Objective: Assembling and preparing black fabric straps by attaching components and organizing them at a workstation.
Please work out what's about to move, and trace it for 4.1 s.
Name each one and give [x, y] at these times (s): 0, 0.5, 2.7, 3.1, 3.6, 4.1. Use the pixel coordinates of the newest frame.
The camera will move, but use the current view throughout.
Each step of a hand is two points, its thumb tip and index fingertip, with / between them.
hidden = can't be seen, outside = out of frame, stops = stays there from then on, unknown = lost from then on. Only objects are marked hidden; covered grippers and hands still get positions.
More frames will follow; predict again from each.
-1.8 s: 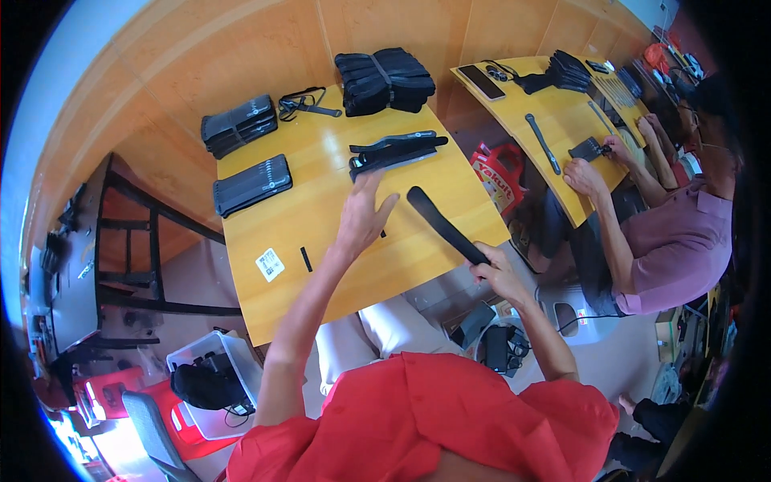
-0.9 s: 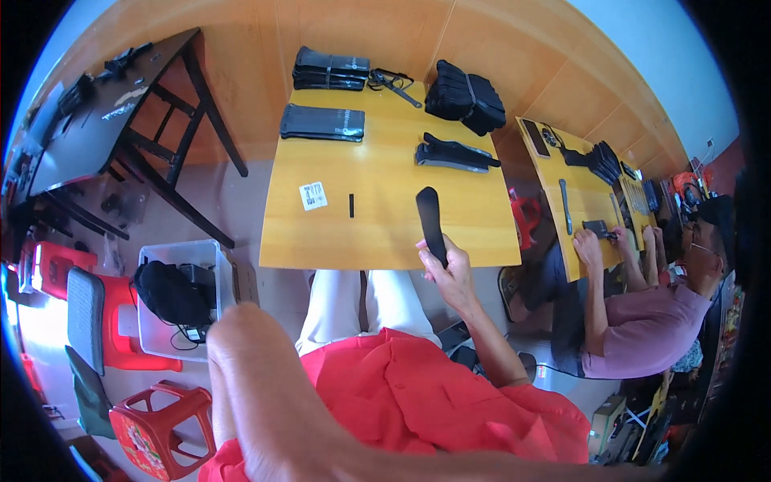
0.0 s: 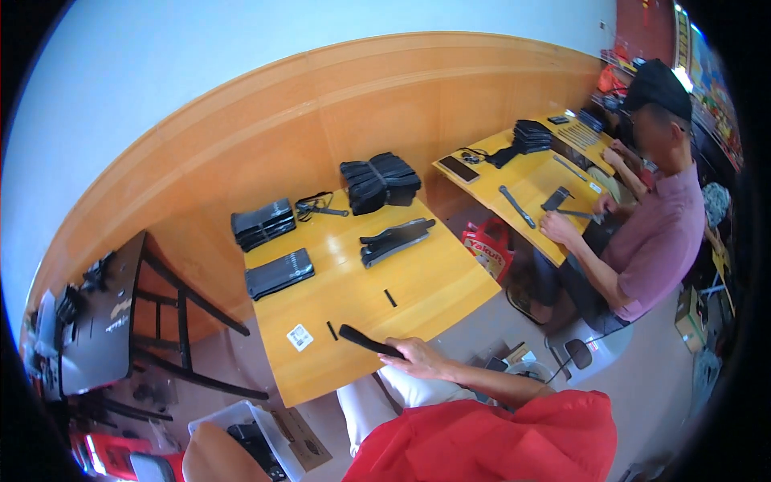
thin stack of black straps: [372, 343] [367, 346] [358, 329] [363, 349] stops
left hand: [418, 351]/[397, 321] [404, 347]/[370, 336] [327, 372]/[331, 350] [355, 341]/[346, 328] [361, 347]/[349, 331] [362, 347]/[354, 331]
right hand: [382, 357]/[385, 352] [378, 359]/[383, 355] [377, 342]/[371, 333] [379, 337]/[370, 321] [362, 337]/[352, 326] [369, 334]/[355, 327]

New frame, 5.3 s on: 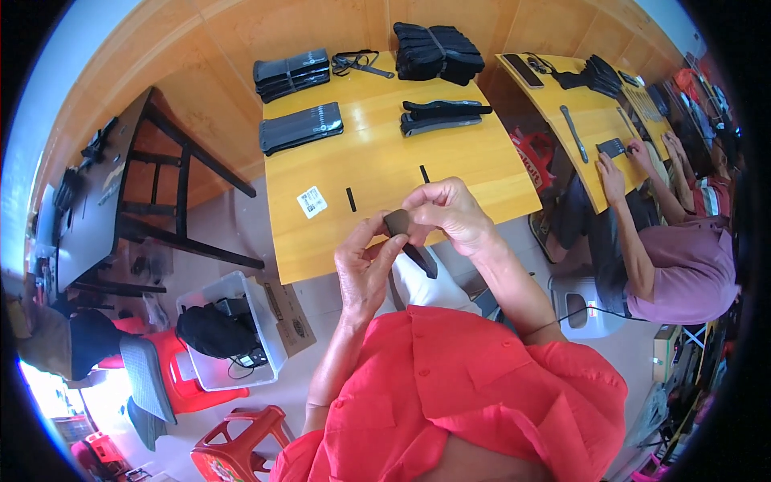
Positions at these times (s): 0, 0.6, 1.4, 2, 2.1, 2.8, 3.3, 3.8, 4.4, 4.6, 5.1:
thin stack of black straps: [411, 247] [383, 258] [388, 254] [387, 245] [386, 244] [373, 149] [380, 164] [257, 213] [299, 203] stops
black strap with white logo: hidden hidden hidden hidden hidden [466, 131] [474, 137] [546, 171] [502, 194] [473, 235] [405, 236]
left hand: [402, 238]/[396, 215] [392, 237]/[374, 255] [372, 234]/[384, 248] [385, 228]/[391, 244] [385, 220]/[391, 240] [307, 156]/[314, 173] [300, 174]/[310, 191] [226, 257]/[242, 257] [292, 244]/[309, 254] [358, 240]/[349, 212] [375, 259]/[378, 263]
right hand: [412, 214]/[402, 212] [395, 242]/[391, 239] [402, 220]/[394, 221] [393, 220]/[401, 218] [398, 211]/[405, 216] [507, 121]/[509, 136] [515, 123]/[514, 131] [573, 148]/[568, 166] [538, 185]/[534, 178] [471, 234]/[462, 230] [452, 211]/[447, 201]

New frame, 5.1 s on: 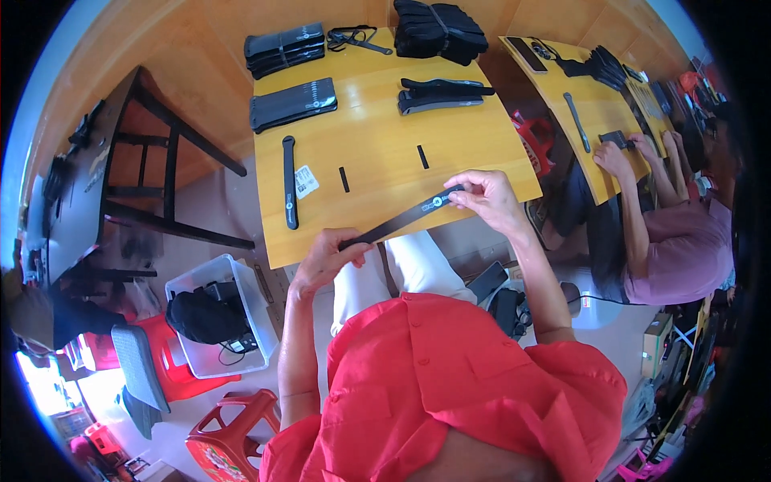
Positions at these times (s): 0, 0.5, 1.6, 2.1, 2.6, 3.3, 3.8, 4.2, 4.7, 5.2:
black strap with white logo: [401, 221] [380, 169] [378, 156] stops
left hand: [369, 244]/[372, 248] [340, 178]/[341, 184] [337, 162]/[334, 168] stops
right hand: [451, 196]/[446, 184] [431, 156]/[435, 159] [419, 142]/[423, 145] stops

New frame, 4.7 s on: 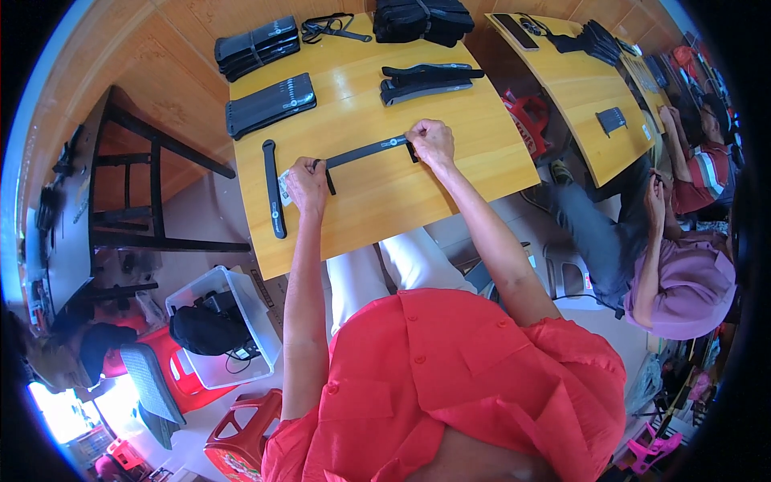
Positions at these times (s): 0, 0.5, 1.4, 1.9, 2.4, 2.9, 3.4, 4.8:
thin stack of black straps: [273, 189] [273, 189] [273, 189] [273, 189] [273, 189] [273, 189] [273, 189] [254, 193]
left hand: [322, 162]/[315, 167] [322, 163]/[315, 166] [319, 162]/[311, 164] [330, 166]/[334, 162] [379, 186]/[360, 152] [379, 187]/[359, 151] [374, 188]/[340, 154] [268, 225]/[263, 226]
right hand: [408, 134]/[411, 136] [408, 134]/[412, 137] [410, 134]/[414, 132] [407, 136]/[404, 135] [407, 140]/[402, 140] [381, 174]/[383, 145] [405, 163]/[406, 137] [440, 153]/[438, 146]

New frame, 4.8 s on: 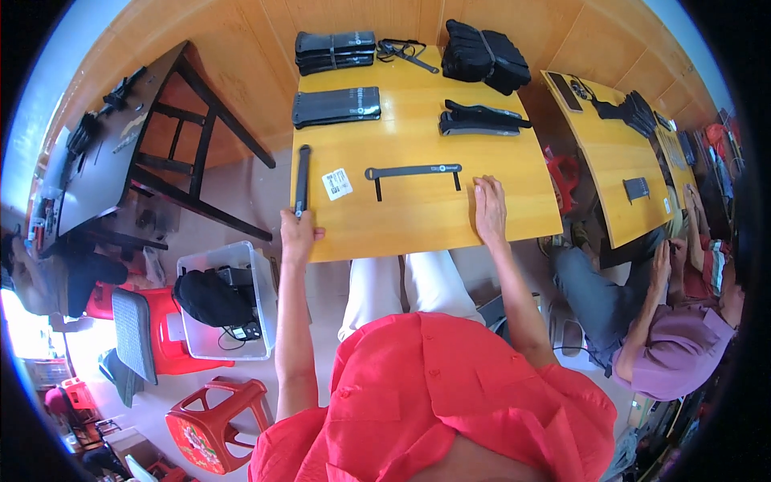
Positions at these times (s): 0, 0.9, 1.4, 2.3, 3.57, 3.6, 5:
thin stack of black straps: [302, 181] [340, 216] [352, 215] [350, 210] [354, 209] [354, 209] [364, 230]
left hand: [307, 214]/[301, 215] [352, 239]/[367, 223] [379, 236]/[384, 220] [386, 234]/[388, 219] [394, 235]/[393, 217] [395, 235]/[393, 218] [364, 255]/[373, 278]
right hand: [480, 187]/[479, 181] [399, 259]/[394, 246] [410, 253]/[404, 245] [416, 248]/[412, 240] [420, 247]/[416, 242] [421, 247]/[416, 243] [370, 268]/[385, 262]

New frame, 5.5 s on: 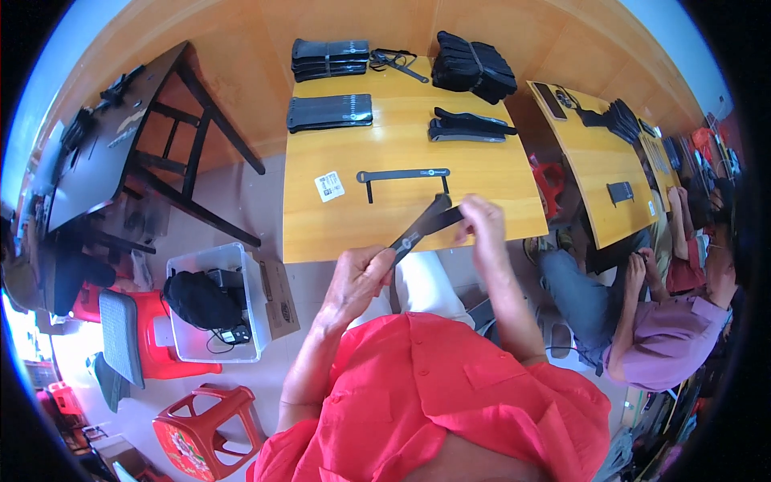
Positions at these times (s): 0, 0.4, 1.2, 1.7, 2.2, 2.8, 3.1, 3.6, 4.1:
thin stack of black straps: [417, 231] [418, 285] [309, 184] stops
black strap with white logo: [442, 221] [538, 210] [506, 198] [461, 250] [419, 212] [405, 182] stops
left hand: [388, 249]/[384, 280] [354, 286]/[341, 312] [304, 208]/[318, 228] [430, 236]/[423, 215] [375, 220]/[374, 229] [365, 185]/[361, 188] stops
right hand: [464, 204]/[461, 217] [578, 200]/[573, 207] [551, 210]/[546, 201] [467, 246]/[459, 236] [466, 206]/[465, 199] [447, 180]/[449, 181] stops

